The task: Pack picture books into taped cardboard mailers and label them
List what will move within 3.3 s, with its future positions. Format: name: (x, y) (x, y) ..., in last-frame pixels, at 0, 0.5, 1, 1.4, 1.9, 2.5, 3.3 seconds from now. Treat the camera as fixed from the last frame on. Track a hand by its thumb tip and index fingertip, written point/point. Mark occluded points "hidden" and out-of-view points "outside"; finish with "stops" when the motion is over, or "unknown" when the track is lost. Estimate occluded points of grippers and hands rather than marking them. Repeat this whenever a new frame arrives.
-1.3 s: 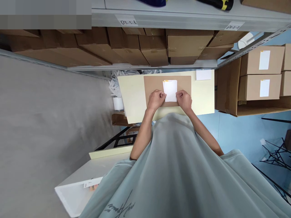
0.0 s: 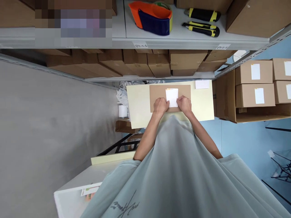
left hand: (167, 101)/(166, 104) (172, 105)/(168, 93) (171, 96)/(169, 87) (170, 107)/(170, 97) (171, 98)/(169, 88) (171, 97)/(169, 88) (150, 107)/(152, 104)
right hand: (178, 99)/(178, 101) (173, 105)/(176, 95) (173, 95)/(174, 87) (173, 108)/(172, 99) (173, 97)/(174, 88) (173, 96)/(173, 87) (190, 107)/(187, 103)

